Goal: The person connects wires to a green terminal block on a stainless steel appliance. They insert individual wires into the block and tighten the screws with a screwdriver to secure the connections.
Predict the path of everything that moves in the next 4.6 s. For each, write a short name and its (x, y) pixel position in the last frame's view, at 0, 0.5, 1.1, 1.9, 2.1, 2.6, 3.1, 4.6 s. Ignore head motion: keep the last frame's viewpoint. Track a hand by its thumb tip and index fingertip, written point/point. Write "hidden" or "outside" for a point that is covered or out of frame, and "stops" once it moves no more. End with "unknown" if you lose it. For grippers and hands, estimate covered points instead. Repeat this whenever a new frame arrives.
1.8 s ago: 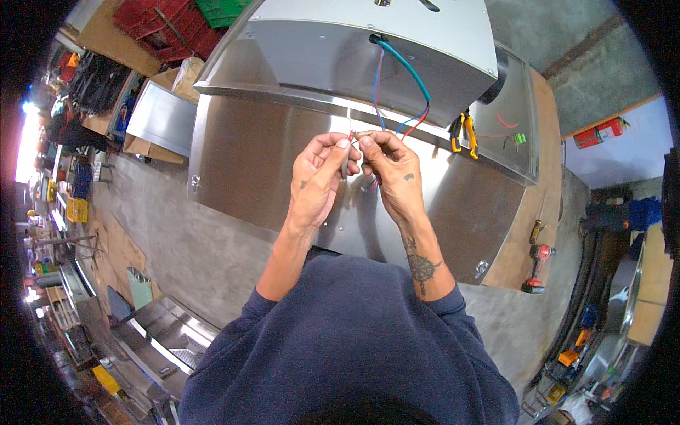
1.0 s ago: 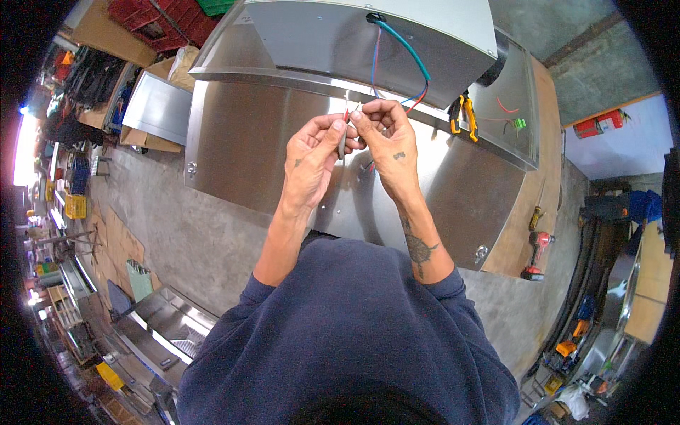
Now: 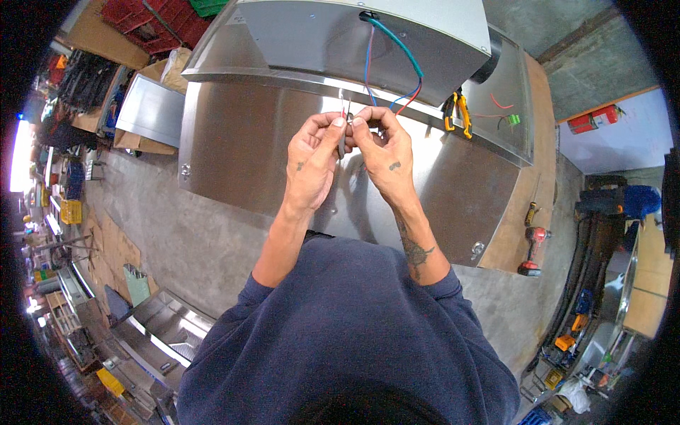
green terminal block: (513, 120) (513, 120) (513, 120) (513, 120) (513, 120) (513, 120) (510, 117) (498, 127)
small black screwdriver: hidden hidden hidden (554, 208) (554, 208) (536, 215) (548, 204) (525, 115)
white sheathed cable: (342, 147) (367, 127) (359, 117) (350, 157) (348, 156) (362, 148) stops
left hand: (337, 123)/(341, 113) (364, 125)/(368, 116) (361, 141)/(361, 135) (383, 178)/(383, 171) (383, 181)/(382, 172) (465, 195)/(469, 184) (501, 120)/(511, 114) (496, 136)/(492, 121)
right hand: (353, 121)/(353, 118) (377, 124)/(381, 121) (522, 127)/(522, 119) (530, 160)/(533, 157) (533, 205)/(537, 202) (529, 215)/(532, 218) (542, 203)/(545, 206) (511, 118)/(515, 105)

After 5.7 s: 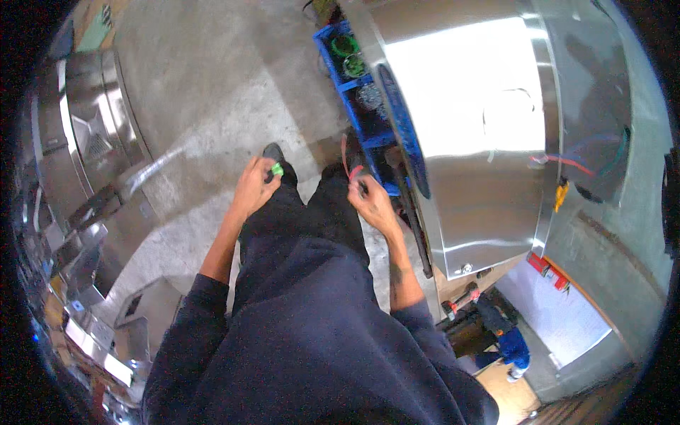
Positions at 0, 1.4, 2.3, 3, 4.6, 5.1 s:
green terminal block: (277, 170) (266, 190) (549, 214) (550, 212) (546, 209) (543, 214)
small black screwdriver: (362, 188) hidden (572, 243) (571, 236) (570, 235) (566, 231)
left hand: (278, 177)/(271, 165) (268, 195)/(261, 185) (546, 215)/(552, 206) (546, 215)/(551, 204) (545, 210)/(548, 199) (545, 215)/(540, 203)
right hand: (352, 189)/(355, 184) (319, 178)/(320, 169) (564, 229)/(569, 227) (560, 220)/(566, 219) (561, 220)/(567, 216) (562, 216)/(565, 210)

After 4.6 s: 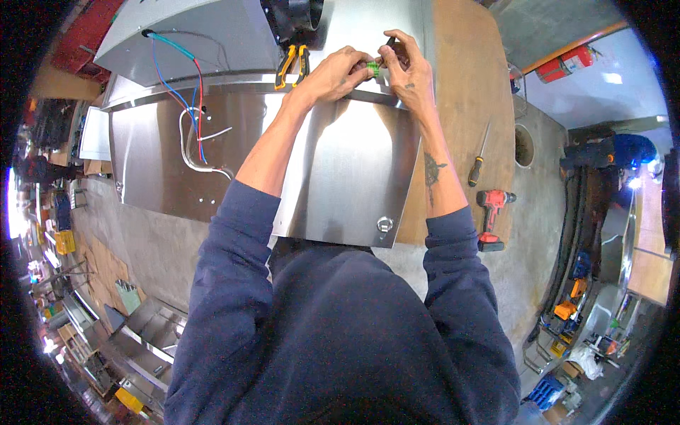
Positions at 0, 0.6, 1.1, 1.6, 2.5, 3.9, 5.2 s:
green terminal block: (373, 69) (377, 77) (379, 77) (380, 76) (380, 78) (381, 78) (381, 83)
left hand: (372, 72)/(369, 58) (375, 77)/(368, 75) (374, 77)/(370, 74) (373, 76)/(369, 70) (375, 78)/(371, 73) (376, 78)/(372, 72) (375, 81)/(371, 79)

